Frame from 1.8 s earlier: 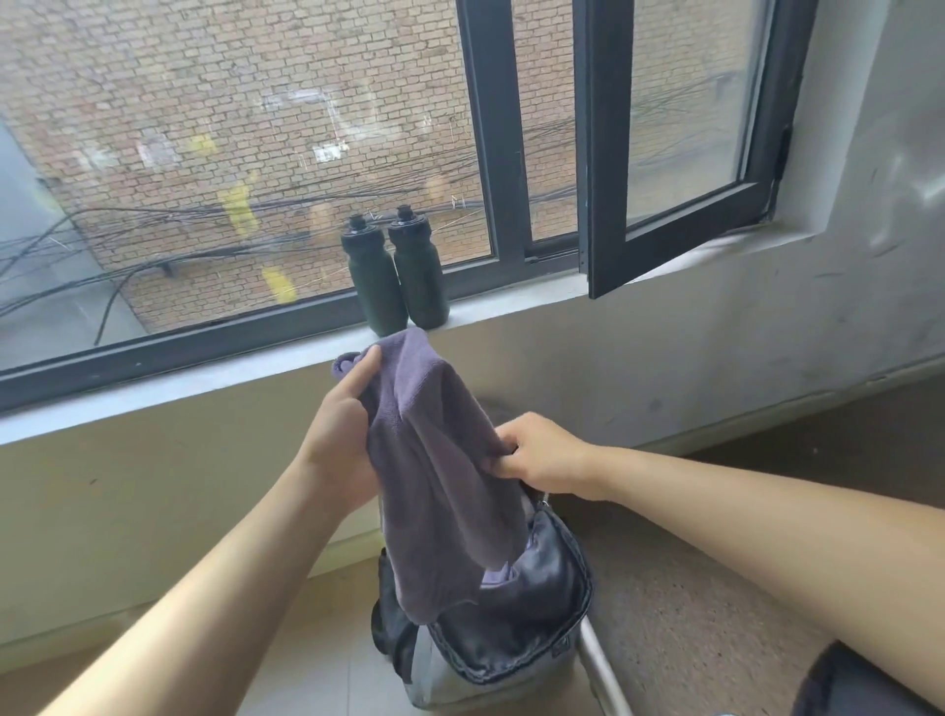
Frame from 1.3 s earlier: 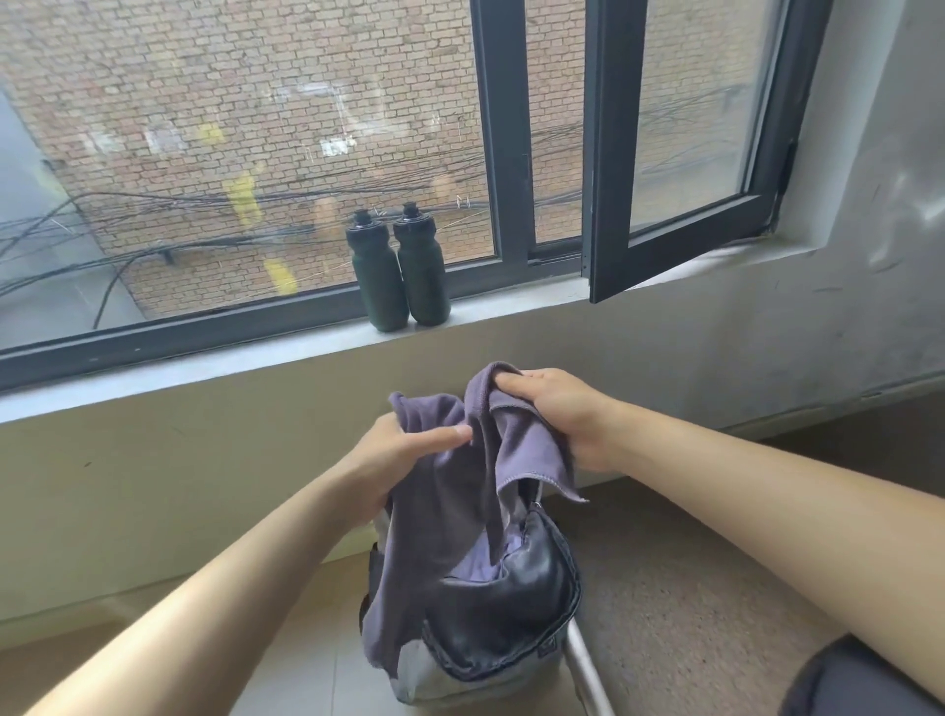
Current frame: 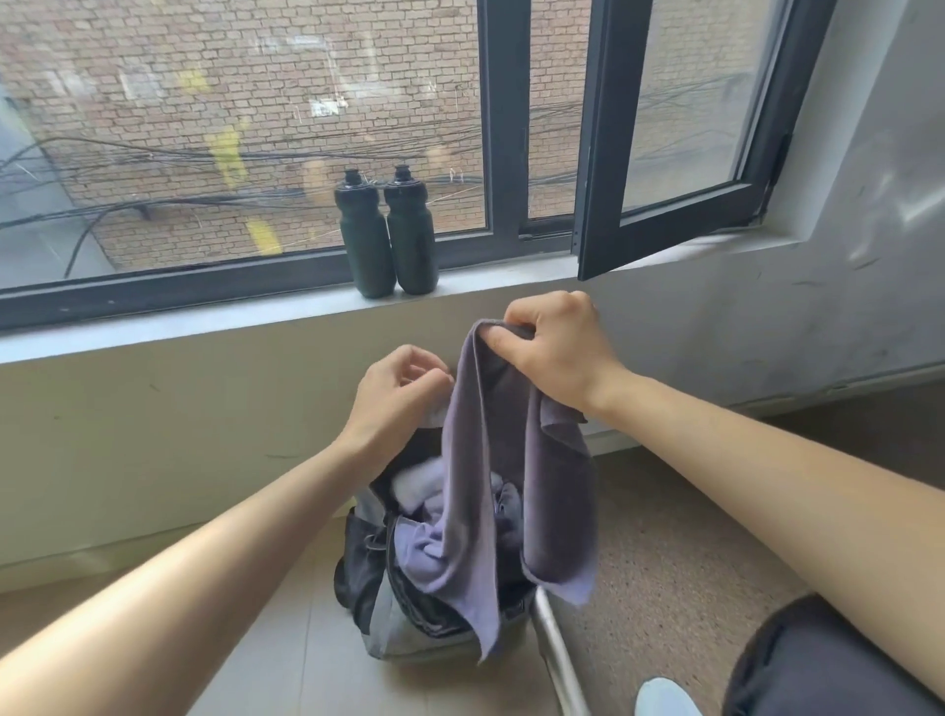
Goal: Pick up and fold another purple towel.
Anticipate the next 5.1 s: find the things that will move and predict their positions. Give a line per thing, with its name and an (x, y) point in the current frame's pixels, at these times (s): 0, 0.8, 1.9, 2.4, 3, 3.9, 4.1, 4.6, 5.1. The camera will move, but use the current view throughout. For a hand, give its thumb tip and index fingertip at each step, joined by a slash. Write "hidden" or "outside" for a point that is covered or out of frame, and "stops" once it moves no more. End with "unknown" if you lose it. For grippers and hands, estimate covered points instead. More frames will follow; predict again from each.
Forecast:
purple towel: (509, 465) (517, 424) (516, 506) (520, 414) (510, 465) (504, 477) (504, 475) (520, 472) (544, 446)
left hand: (450, 382)/(446, 376) (441, 456)/(430, 459) (484, 421)/(500, 399) (460, 365)/(458, 374) (490, 348)/(506, 350) (485, 353)/(496, 363) (497, 355)/(502, 368) (492, 393)/(499, 379) (527, 478)/(518, 469)
right hand: (483, 320)/(524, 351) (552, 262)/(600, 318) (521, 389)/(517, 395) (566, 359)/(553, 352) (536, 360)/(513, 331) (500, 340)/(514, 348) (503, 345)/(497, 327) (521, 331)/(532, 337) (545, 312)/(564, 322)

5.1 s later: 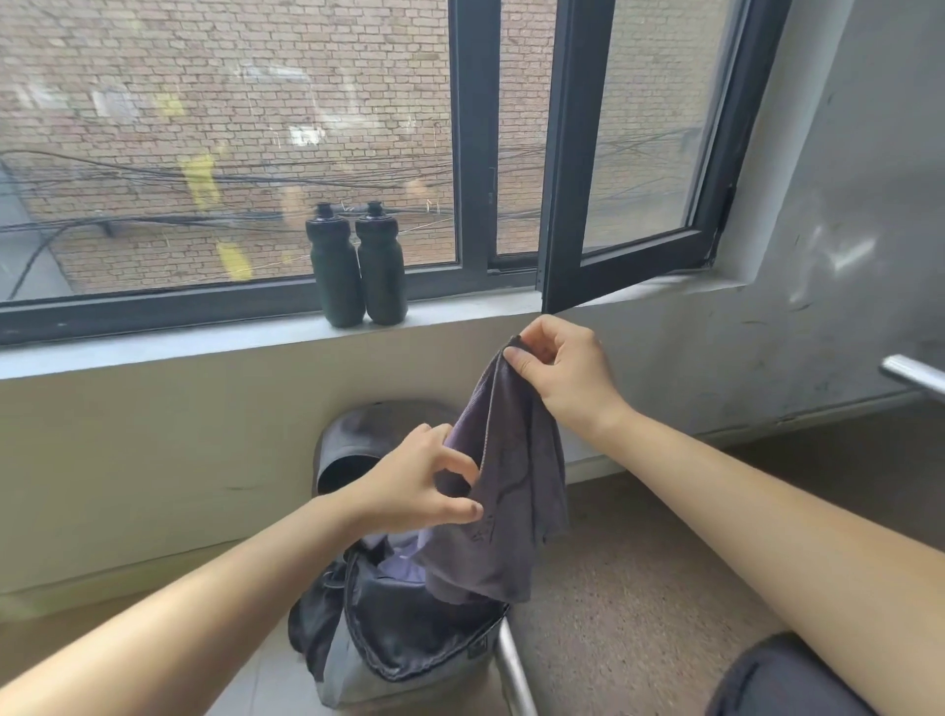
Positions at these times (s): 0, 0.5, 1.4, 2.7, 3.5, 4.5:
purple towel: (502, 480) (516, 495) (514, 467) (448, 442) (437, 490) (468, 513)
left hand: (485, 513)/(477, 503) (506, 461)/(500, 444) (503, 484)/(486, 480) (337, 382)/(335, 367) (370, 383)/(363, 402) (463, 414)/(465, 400)
right hand: (505, 349)/(522, 359) (495, 356)/(508, 361) (511, 332)/(519, 336) (574, 350)/(573, 350) (514, 380)/(523, 385) (468, 405)/(457, 407)

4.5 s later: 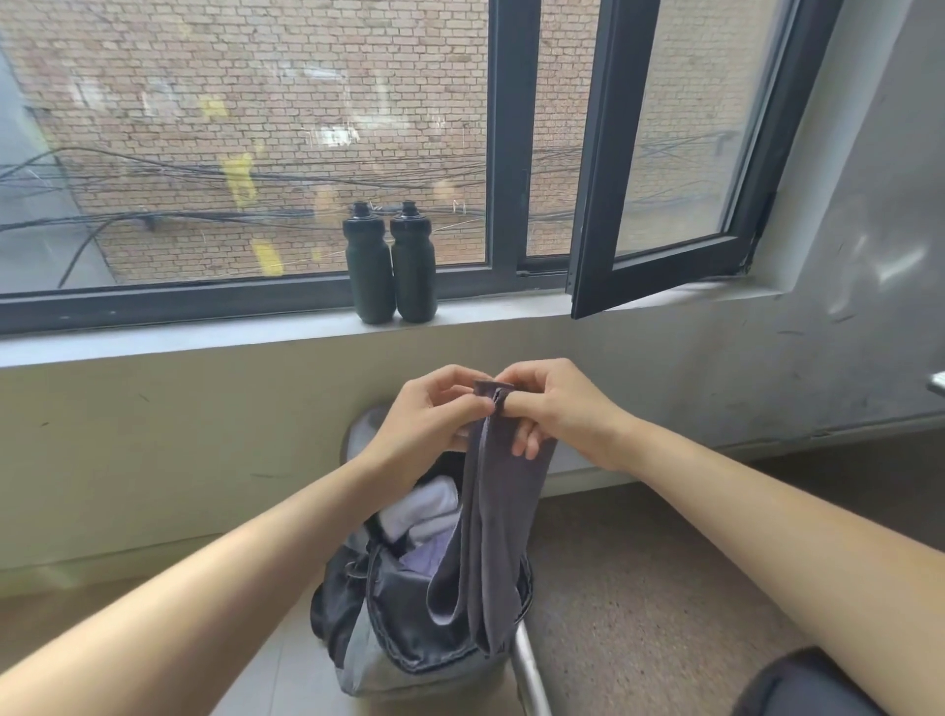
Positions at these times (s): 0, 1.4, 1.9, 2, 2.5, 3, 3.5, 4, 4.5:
purple towel: (496, 509) (498, 481) (508, 449) (507, 445) (522, 451) (516, 453) (487, 435) (502, 431) (493, 451)
left hand: (494, 412)/(496, 398) (503, 431)/(491, 406) (451, 469)/(470, 469) (439, 484)/(456, 482) (425, 542)/(448, 527) (402, 488)/(416, 498) (373, 402)/(396, 425) (410, 410)/(417, 418) (372, 394)/(376, 436)
right hand: (499, 403)/(488, 404) (497, 391)/(507, 391) (526, 365)/(538, 367) (534, 357)/(548, 358) (577, 361)/(585, 358) (592, 362)/(604, 375) (587, 350)/(588, 362) (602, 355)/(608, 372) (585, 378)/(600, 397)

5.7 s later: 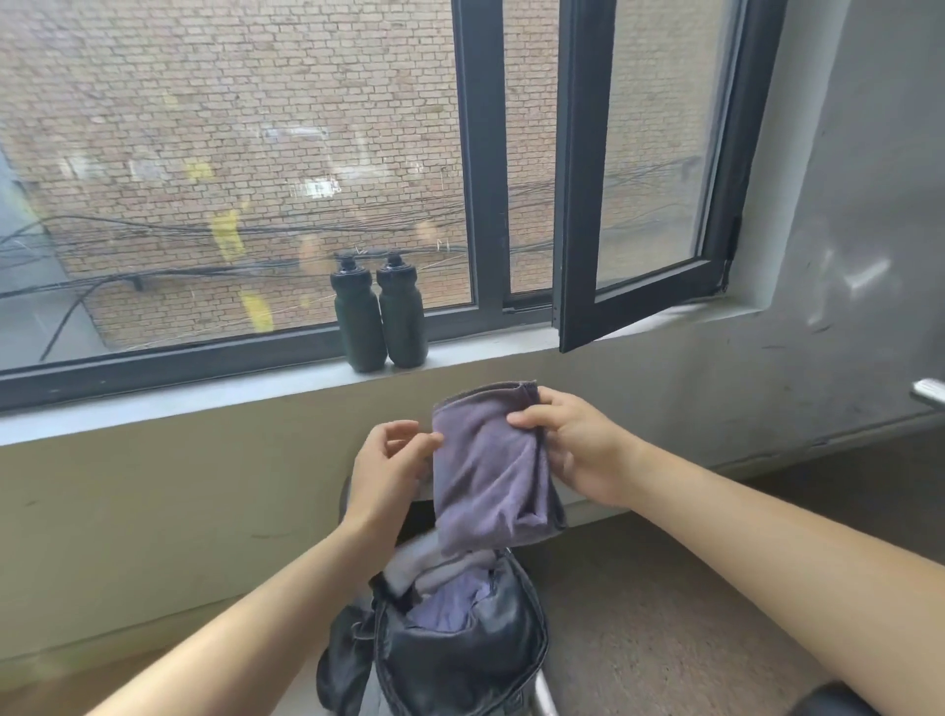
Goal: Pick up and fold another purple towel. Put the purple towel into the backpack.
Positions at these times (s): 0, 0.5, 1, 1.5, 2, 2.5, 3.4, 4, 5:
purple towel: (492, 466) (502, 493) (526, 483) (525, 486) (510, 432) (505, 447) (433, 536) (464, 554) (472, 529)
gray and black backpack: (439, 613) (439, 613) (439, 613) (439, 613) (439, 613) (439, 613) (439, 613) (431, 587) (442, 524)
left hand: (443, 431)/(427, 430) (493, 519)/(480, 481) (475, 515)/(521, 440) (480, 515)/(519, 440) (465, 439)/(477, 433) (431, 423)/(482, 439) (413, 538)/(438, 522) (442, 595)/(464, 587) (382, 370)/(387, 342)
right hand: (508, 424)/(495, 407) (513, 459)/(514, 457) (541, 444)/(539, 444) (518, 427)/(511, 444) (542, 390)/(533, 400) (544, 403)/(528, 415) (498, 520)/(502, 510) (500, 616)/(514, 606) (410, 364)/(431, 342)

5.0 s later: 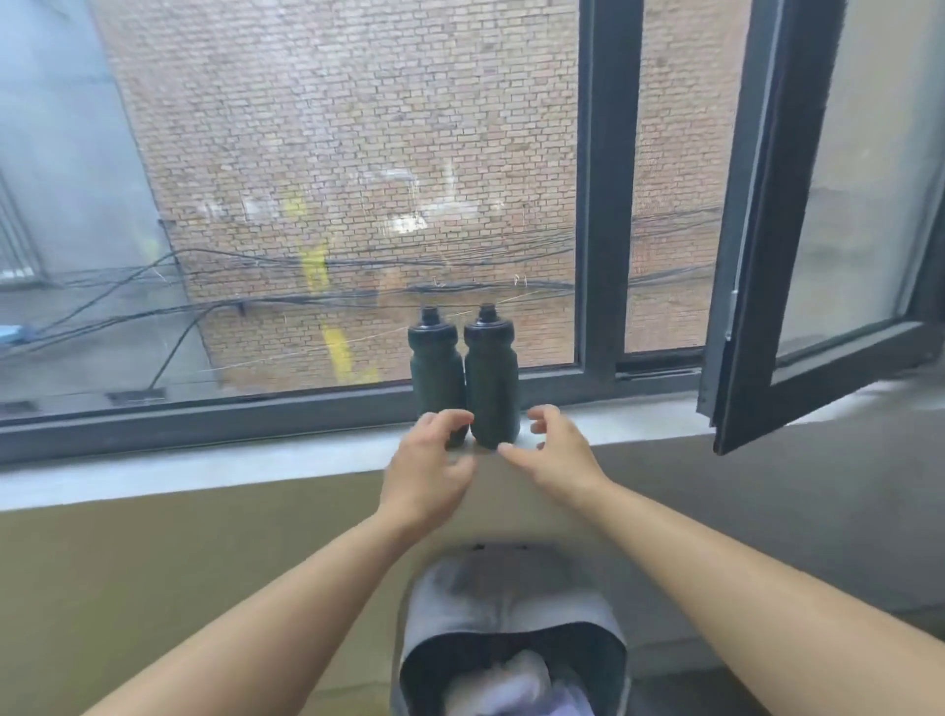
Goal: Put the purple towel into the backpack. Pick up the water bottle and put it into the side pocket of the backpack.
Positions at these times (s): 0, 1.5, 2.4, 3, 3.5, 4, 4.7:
green water bottle: (492, 378) (690, 656) (601, 634) (582, 635) (576, 648) (586, 675) (612, 667)
gray and black backpack: (509, 650) (509, 650) (509, 650) (534, 714) outside outside outside
left hand: (464, 458)/(472, 419) (607, 697)/(626, 679) (641, 659)/(603, 610) (615, 657)/(585, 617) (611, 673)/(573, 623) outside/(593, 662) (552, 558)/(561, 582)
right hand: (499, 450)/(527, 419) (665, 647)/(689, 615) (654, 701)/(648, 696) outside (633, 711)/outside outside (600, 714)/(602, 682)

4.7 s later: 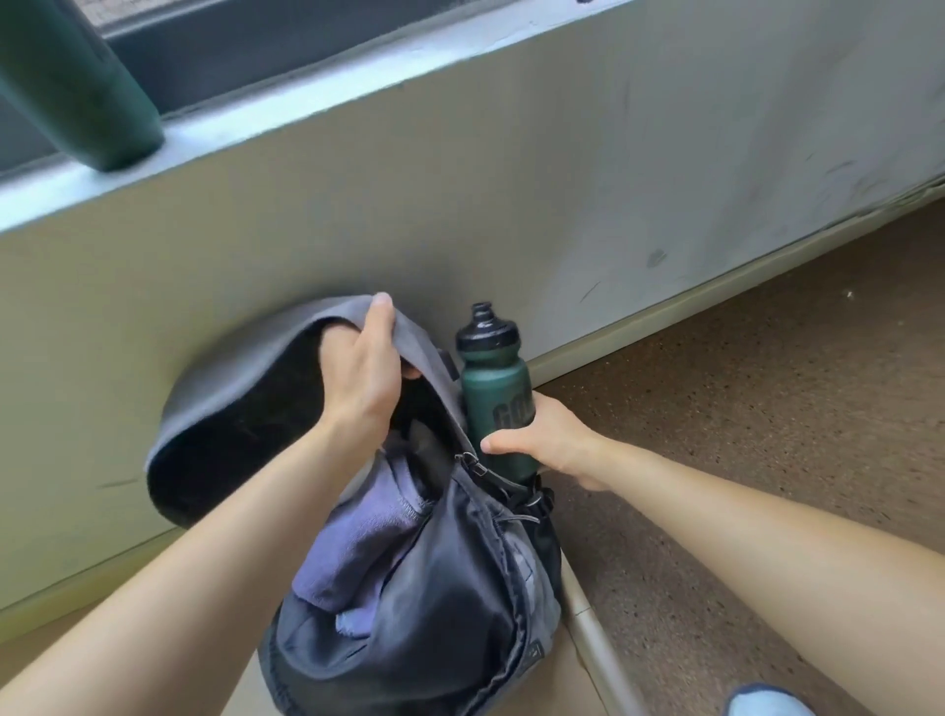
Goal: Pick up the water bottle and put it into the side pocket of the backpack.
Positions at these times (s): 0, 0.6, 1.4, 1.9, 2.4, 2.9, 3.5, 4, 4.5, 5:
green water bottle: (498, 396) (556, 341) (568, 319) (575, 349) (543, 356) (542, 366) (537, 377) (542, 382) (546, 386) (545, 389)
gray and black backpack: (369, 502) (397, 463) (372, 452) (377, 458) (379, 459) (378, 459) (374, 454) (387, 454) (374, 443) (377, 440)
left hand: (381, 301)/(399, 327) (429, 278)/(407, 273) (458, 390)/(441, 397) (467, 401)/(477, 419) (471, 395)/(460, 406) (488, 391)/(463, 400) (464, 380)/(463, 420) (559, 374)/(586, 336) (550, 399)/(550, 326) (540, 405)/(543, 343)
right hand: (481, 446)/(484, 415) (523, 383)/(535, 353) (530, 352)/(543, 329) (548, 345)/(536, 352) (519, 415)/(538, 355) (527, 373)/(528, 302) (525, 389)/(524, 333) (554, 383)/(531, 338) (570, 408)/(569, 428) (575, 405)/(568, 413)

